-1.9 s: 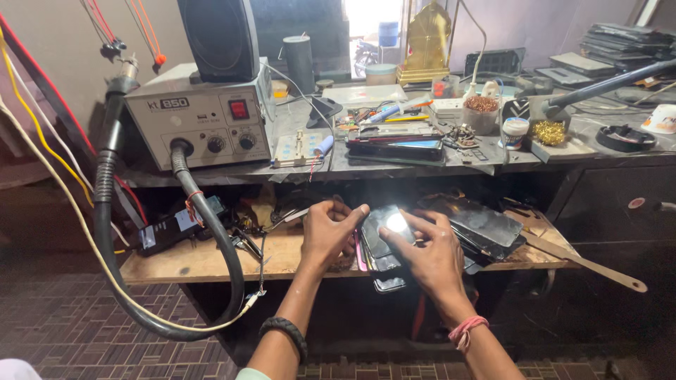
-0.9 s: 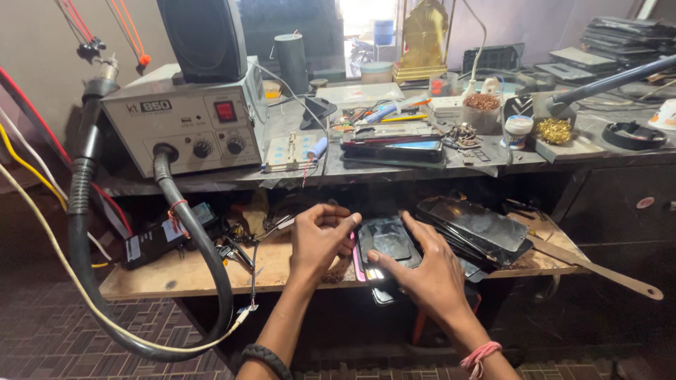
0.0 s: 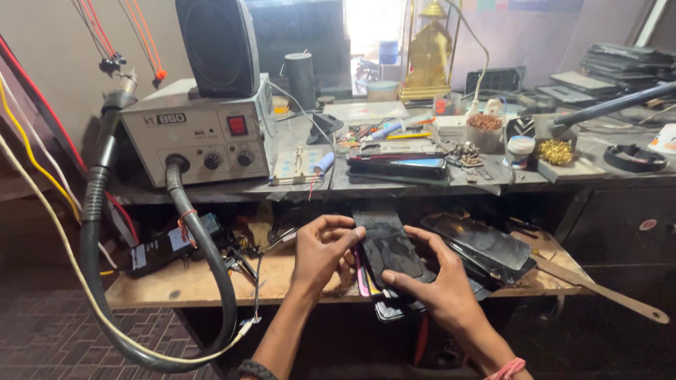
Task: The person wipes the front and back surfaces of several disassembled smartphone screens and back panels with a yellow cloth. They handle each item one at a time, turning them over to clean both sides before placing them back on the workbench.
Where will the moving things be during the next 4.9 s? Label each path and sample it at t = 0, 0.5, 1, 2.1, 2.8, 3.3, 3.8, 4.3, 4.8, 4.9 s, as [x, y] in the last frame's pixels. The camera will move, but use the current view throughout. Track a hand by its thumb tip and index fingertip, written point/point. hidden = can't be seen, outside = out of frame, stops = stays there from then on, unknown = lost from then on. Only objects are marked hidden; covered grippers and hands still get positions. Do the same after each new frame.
black phone screen with grey back and orange flex cable: [389, 251] [386, 246] [392, 254] [406, 257] stops
yellow cloth: [259, 225] [259, 225] [259, 225] hidden [411, 248] [398, 220] [417, 227] [376, 218] [342, 226] [356, 228]
left hand: [360, 232]/[352, 225] [359, 234]/[358, 234] [366, 242]/[361, 234] [271, 227]/[266, 223] [418, 271]/[428, 260] [419, 274]/[417, 230] [412, 269]/[433, 250] [370, 226]/[374, 211] [331, 220]/[340, 205] [350, 220]/[354, 207]
right hand: [386, 278]/[402, 230] [393, 261]/[413, 217] [405, 242]/[401, 244] [419, 247]/[400, 235] [432, 223]/[404, 230] [446, 214]/[404, 230] [450, 215]/[410, 227] [443, 214]/[404, 231] stops

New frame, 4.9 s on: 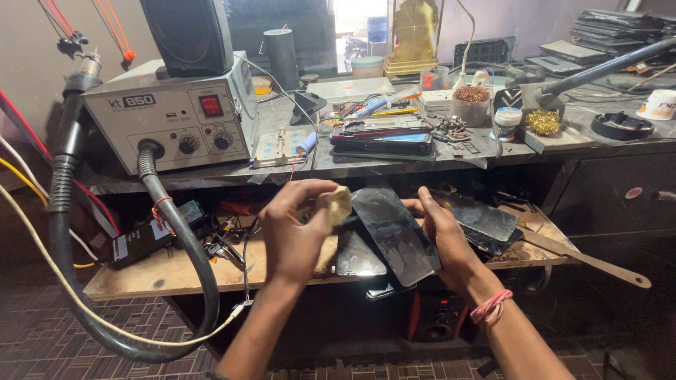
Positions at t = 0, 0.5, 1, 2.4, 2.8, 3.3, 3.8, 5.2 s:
yellow cloth: [336, 206] [405, 205] [425, 231] [395, 209] [367, 197] [425, 249] [374, 194] [411, 225]
left hand: [330, 198]/[333, 184] [418, 265]/[414, 226] [442, 312]/[434, 260] [418, 270]/[408, 238] [381, 233]/[378, 210] [432, 316]/[431, 286] [387, 237]/[384, 212] [427, 287]/[424, 258]
right hand: [425, 189]/[388, 208] [439, 187]/[397, 205] [447, 181]/[397, 204] [445, 176]/[390, 206] [446, 181]/[389, 210] [449, 180]/[395, 207] [449, 181]/[389, 209] [449, 185]/[402, 206]

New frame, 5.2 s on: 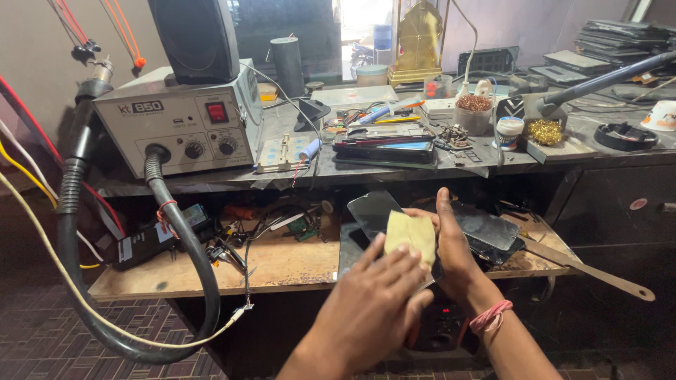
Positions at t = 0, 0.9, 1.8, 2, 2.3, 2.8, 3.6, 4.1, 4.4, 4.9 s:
black phone screen with grey back and orange flex cable: [392, 236] [392, 240] [406, 237] [419, 229] [410, 238] [427, 226] [423, 235] stops
yellow cloth: [410, 236] [422, 272] [375, 263] [382, 257] [393, 269] [414, 228] [391, 202] [397, 193] [380, 207] [393, 211]
left hand: [426, 299]/[423, 269] [417, 331]/[428, 312] [359, 255]/[362, 233] [371, 247]/[374, 227] [394, 241]/[411, 218] [422, 208]/[423, 181] [407, 248]/[417, 210] [394, 233]/[401, 182] [381, 247]/[385, 196] [387, 229]/[387, 179]
right hand: [450, 196]/[403, 216] [445, 194]/[396, 218] [422, 220]/[403, 212] [429, 209]/[401, 214] [416, 226]/[389, 222] [436, 219]/[411, 240] [425, 235]/[418, 206] [442, 203]/[401, 222] stops

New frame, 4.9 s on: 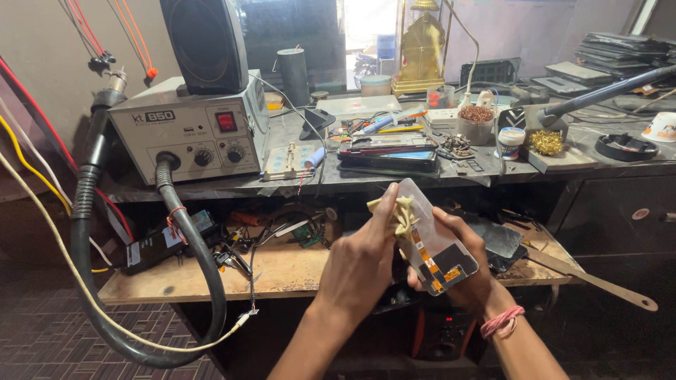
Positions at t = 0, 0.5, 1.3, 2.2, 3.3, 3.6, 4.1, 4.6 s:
black phone screen with grey back and orange flex cable: [428, 237] [426, 236] [431, 229] [402, 238] [321, 257] [310, 257] stops
yellow cloth: [396, 214] [414, 223] hidden [376, 244] hidden hidden hidden [315, 243]
left hand: [391, 232]/[391, 183] [399, 235]/[406, 196] [400, 237]/[401, 250] [395, 234]/[381, 212] [314, 238]/[297, 225] [357, 242]/[333, 256] [354, 246]/[329, 254] [352, 232]/[344, 240]
right hand: [445, 210]/[402, 225] [441, 207]/[405, 225] [444, 204]/[393, 221] [421, 220]/[397, 219] [422, 212]/[394, 218] [407, 228]/[391, 220] [401, 235]/[390, 224] [400, 234]/[389, 224]

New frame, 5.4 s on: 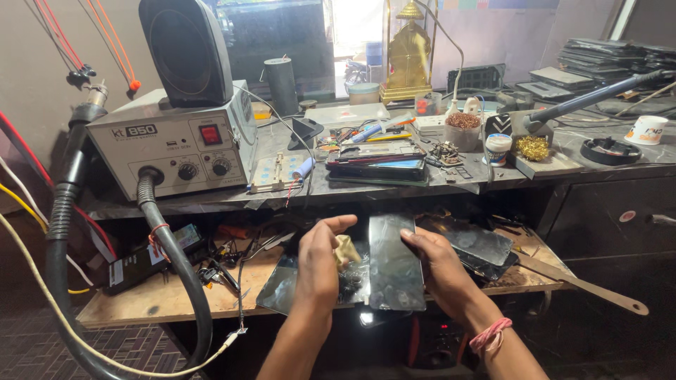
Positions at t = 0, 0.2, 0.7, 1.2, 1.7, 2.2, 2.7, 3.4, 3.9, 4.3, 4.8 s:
yellow cloth: [345, 251] [360, 227] [411, 255] [407, 234] [414, 255] [390, 216] [404, 220] [432, 290] [385, 224] [394, 267] [428, 297]
black phone screen with silver back and blue-red tape: [396, 263] [399, 267] [411, 262] [412, 265] [411, 261] [416, 265] [416, 266] [414, 257] [414, 264] [415, 266] [417, 258]
left hand: [325, 223]/[351, 217] [350, 229]/[353, 209] [414, 278]/[416, 267] [396, 243]/[411, 234] [414, 271]/[414, 254] [384, 227]/[385, 215] [403, 232]/[402, 221] [431, 308]/[436, 293] [379, 233]/[380, 221] [392, 279]/[393, 269] [427, 313]/[431, 298]
right hand: [406, 234]/[391, 242] [403, 231]/[388, 235] [433, 215]/[397, 221] [433, 215]/[392, 231] [432, 205]/[383, 214] [433, 212]/[389, 227] [432, 210]/[393, 223] [432, 207]/[382, 216] [427, 211]/[388, 227] [422, 211]/[390, 224] [435, 207]/[393, 221]

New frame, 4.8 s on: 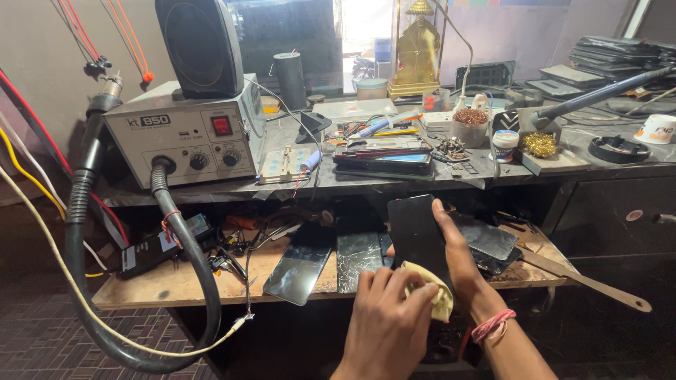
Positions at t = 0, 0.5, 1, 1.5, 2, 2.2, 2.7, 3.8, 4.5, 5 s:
yellow cloth: [430, 289] [420, 272] [425, 242] [439, 277] [428, 255] [421, 220] [397, 249] [429, 296] [354, 266] [337, 252]
black phone screen with silver back and blue-red tape: [420, 252] [420, 253] [419, 252] [420, 249] [419, 249] [421, 256] [420, 254] [418, 256] [378, 235] [392, 241]
left hand: [429, 305]/[433, 290] [419, 284]/[422, 273] [428, 250]/[427, 240] [442, 292]/[448, 282] [431, 264]/[434, 255] [419, 222]/[420, 213] [406, 267]/[405, 254] [442, 318]/[439, 302] [371, 269]/[356, 258] [355, 251]/[342, 240]
right hand: [440, 203]/[397, 216] [444, 201]/[397, 214] [449, 198]/[399, 229] [457, 198]/[395, 211] [442, 202]/[391, 216] [439, 203]/[400, 215] [443, 201]/[393, 212] [441, 203]/[391, 214] [419, 218]/[397, 222] [408, 231]/[396, 226]

